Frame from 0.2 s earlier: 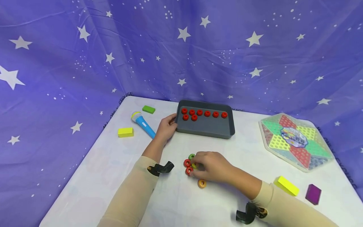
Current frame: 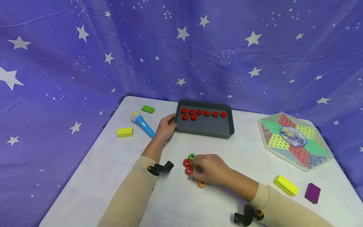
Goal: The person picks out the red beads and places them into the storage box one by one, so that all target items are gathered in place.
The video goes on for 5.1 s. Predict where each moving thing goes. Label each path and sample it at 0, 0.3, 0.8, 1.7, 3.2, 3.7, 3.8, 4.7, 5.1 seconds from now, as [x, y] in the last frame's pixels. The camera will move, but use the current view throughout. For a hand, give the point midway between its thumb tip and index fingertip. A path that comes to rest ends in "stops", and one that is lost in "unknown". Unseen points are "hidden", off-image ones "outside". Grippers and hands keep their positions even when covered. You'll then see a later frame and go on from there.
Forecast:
red ring bead: [189, 170] [189, 172] [192, 169] [205, 123] [202, 118] stops
red ring bead: [187, 163] [187, 163] [187, 163] [187, 163] [187, 163] [187, 163] [187, 163] [190, 157] [204, 129]
right hand: [190, 175] [190, 177] [193, 174] [206, 127] [203, 114] [192, 146] [191, 155] [190, 161] [205, 132]

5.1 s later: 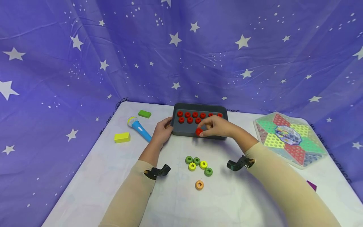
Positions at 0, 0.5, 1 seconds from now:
red ring bead: [199, 131] [207, 121] [206, 121]
right hand: [200, 134] [207, 122] [207, 122]

